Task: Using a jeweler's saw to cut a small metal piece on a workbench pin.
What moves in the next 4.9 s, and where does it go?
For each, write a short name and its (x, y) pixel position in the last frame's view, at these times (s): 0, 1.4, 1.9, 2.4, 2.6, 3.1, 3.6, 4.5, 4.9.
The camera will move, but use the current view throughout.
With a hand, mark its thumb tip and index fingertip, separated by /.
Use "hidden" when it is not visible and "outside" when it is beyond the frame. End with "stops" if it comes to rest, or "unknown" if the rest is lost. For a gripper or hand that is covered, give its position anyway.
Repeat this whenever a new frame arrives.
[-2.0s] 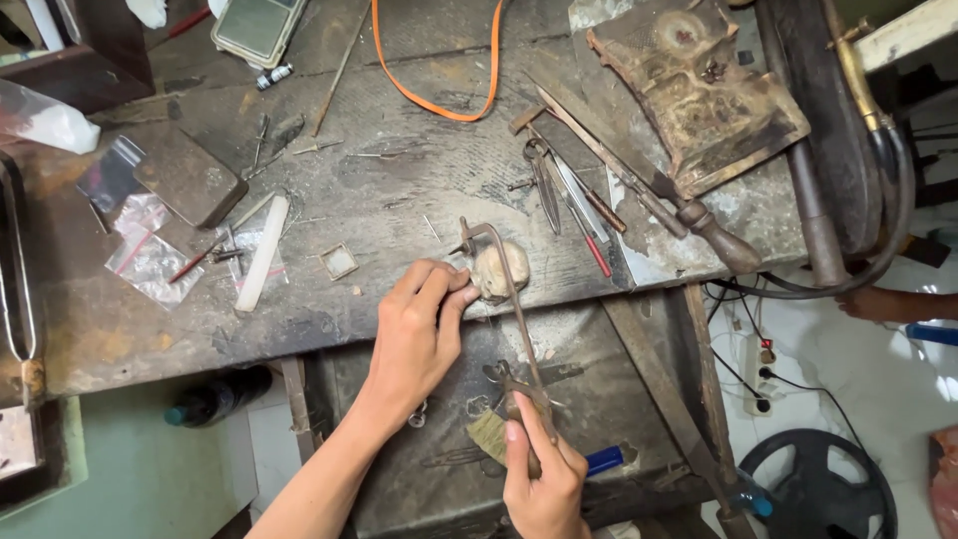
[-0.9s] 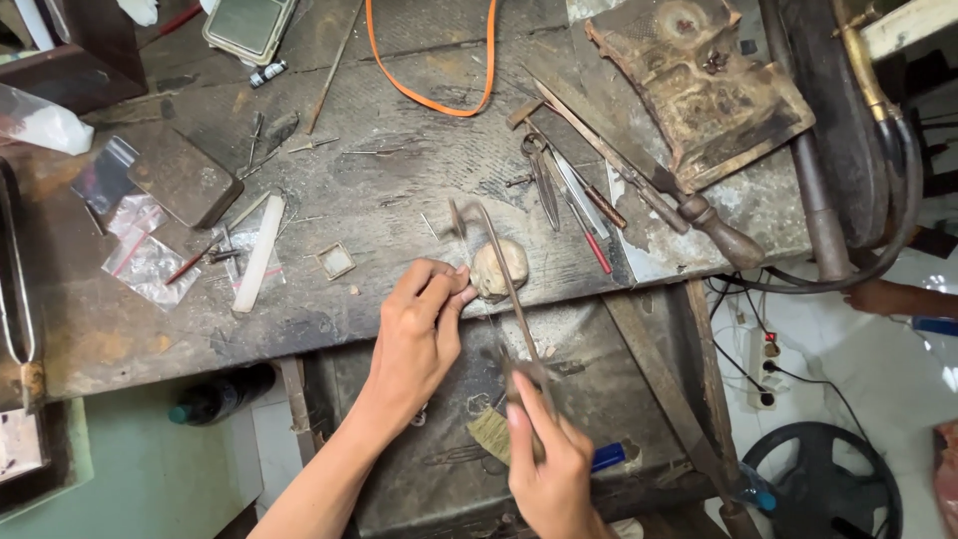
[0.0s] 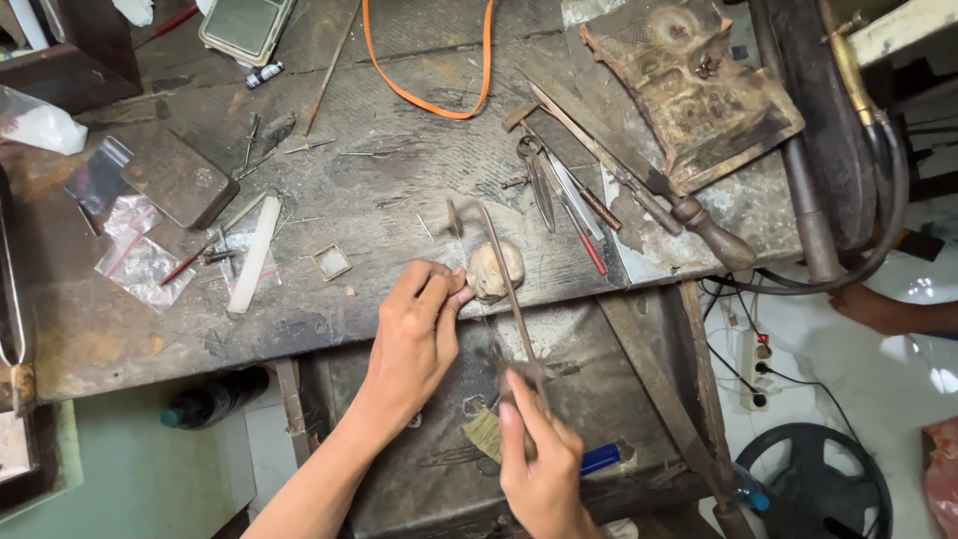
jeweler's saw: (515, 304) (520, 309) (510, 282) (507, 287) (520, 311) (514, 296) (507, 281) stops
right hand: (504, 413)/(511, 377) (509, 412)/(518, 378) (500, 389)/(507, 353) (499, 394)/(506, 357) (513, 420)/(518, 383) (504, 401)/(510, 366) (500, 383)/(505, 348) stops

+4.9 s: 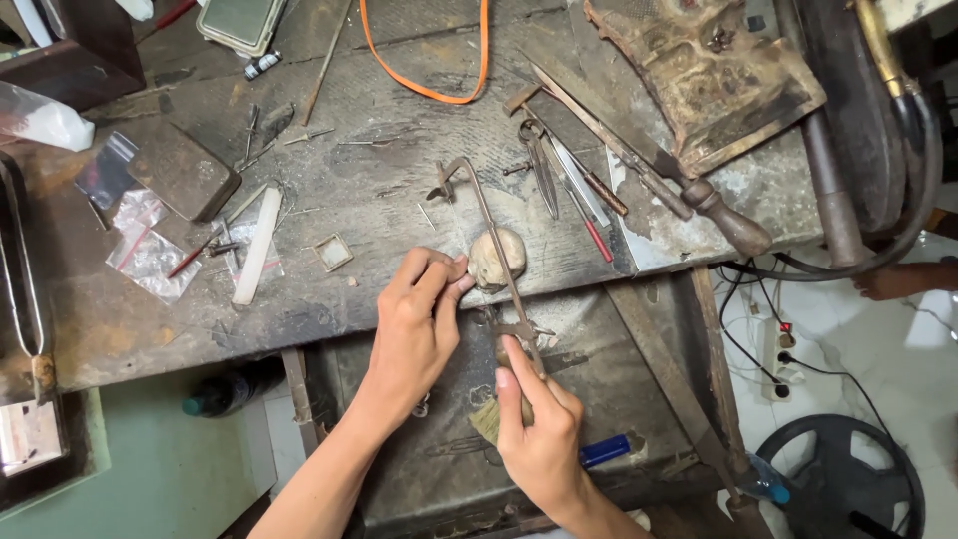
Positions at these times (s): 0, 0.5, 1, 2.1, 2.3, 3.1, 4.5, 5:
jeweler's saw: (507, 273) (509, 280) (514, 302) (642, 401) (645, 411) (547, 274) (516, 254) (526, 275)
left hand: (463, 276)/(460, 284) (460, 276)/(454, 294) (460, 276)/(457, 292) (453, 286)/(467, 263) (454, 282)/(463, 266) (467, 279)/(472, 274) stops
right hand: (501, 377)/(509, 340) (501, 388)/(508, 351) (503, 405)/(512, 371) (621, 472)/(622, 446) (616, 486)/(621, 452) (531, 390)/(557, 336) (514, 362)/(513, 326) (519, 381)/(520, 347)

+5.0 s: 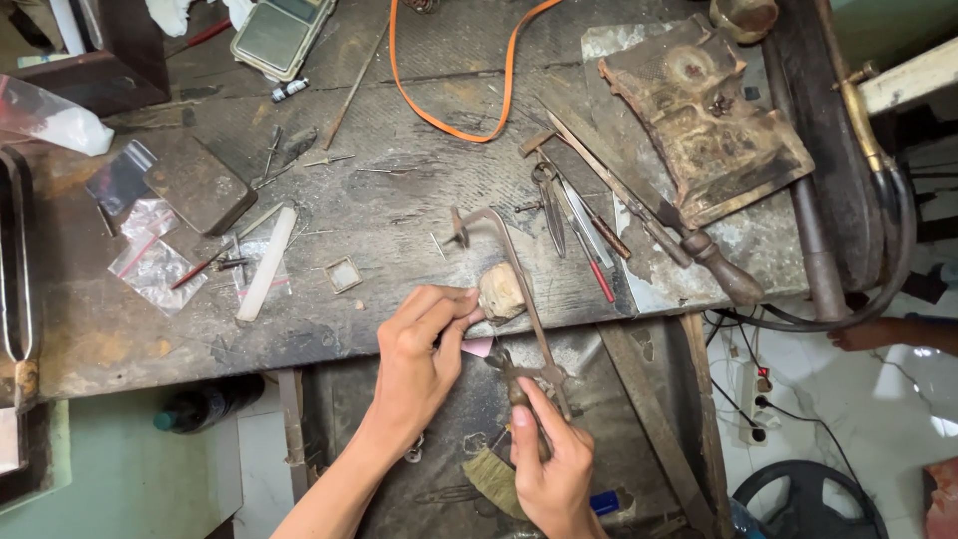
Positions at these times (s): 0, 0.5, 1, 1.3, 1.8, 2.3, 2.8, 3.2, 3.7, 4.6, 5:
jeweler's saw: (530, 310) (530, 315) (538, 349) (529, 318) (537, 347) (552, 345) (523, 306) (521, 311) (529, 340) (531, 336) (530, 329)
right hand: (518, 415)/(520, 381) (516, 425)/(519, 386) (530, 452)/(527, 419) (518, 428)/(521, 388) (533, 457)/(535, 420) (536, 457)/(538, 425) (514, 407)/(517, 374) (505, 416)/(511, 381) (514, 445)/(519, 411) stops

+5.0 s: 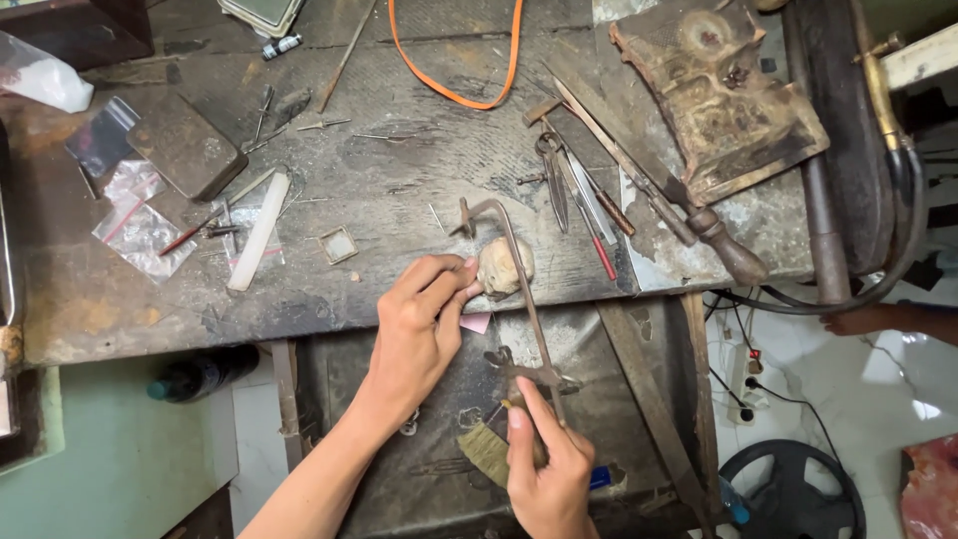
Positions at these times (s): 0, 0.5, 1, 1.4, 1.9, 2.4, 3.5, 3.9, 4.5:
jeweler's saw: (530, 307) (524, 289) (521, 282) (521, 282) (523, 308) (530, 308) (526, 310) (525, 308) (520, 280)
right hand: (514, 417)/(520, 382) (509, 394)/(515, 358) (506, 389)/(512, 352) (506, 391)/(510, 353) (508, 413)/(515, 380) (516, 416)/(519, 380) (511, 415)/(520, 380) (513, 414)/(522, 379) (509, 386)/(516, 349)

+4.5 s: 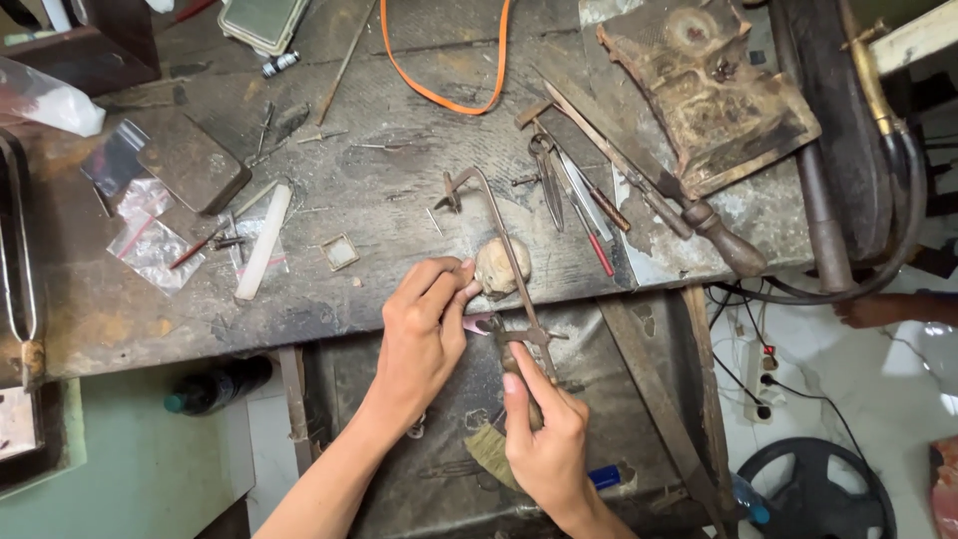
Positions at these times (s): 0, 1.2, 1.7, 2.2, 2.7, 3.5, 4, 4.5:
jeweler's saw: (518, 279) (520, 278) (523, 304) (530, 315) (523, 290) (522, 292) (528, 320) (598, 296)
left hand: (466, 283)/(472, 284) (468, 282)/(472, 288) (468, 281)/(470, 289) (467, 281)/(471, 289) (469, 283)/(473, 286) (468, 282)/(469, 294) (467, 282)/(470, 290) (460, 280)/(472, 265)
right hand: (510, 383)/(516, 346) (509, 383)/(514, 346) (507, 407)/(515, 373) (514, 420)/(523, 385) (510, 395)/(518, 358) (508, 395)/(515, 361) (515, 426)/(524, 391) (553, 396)/(565, 367)

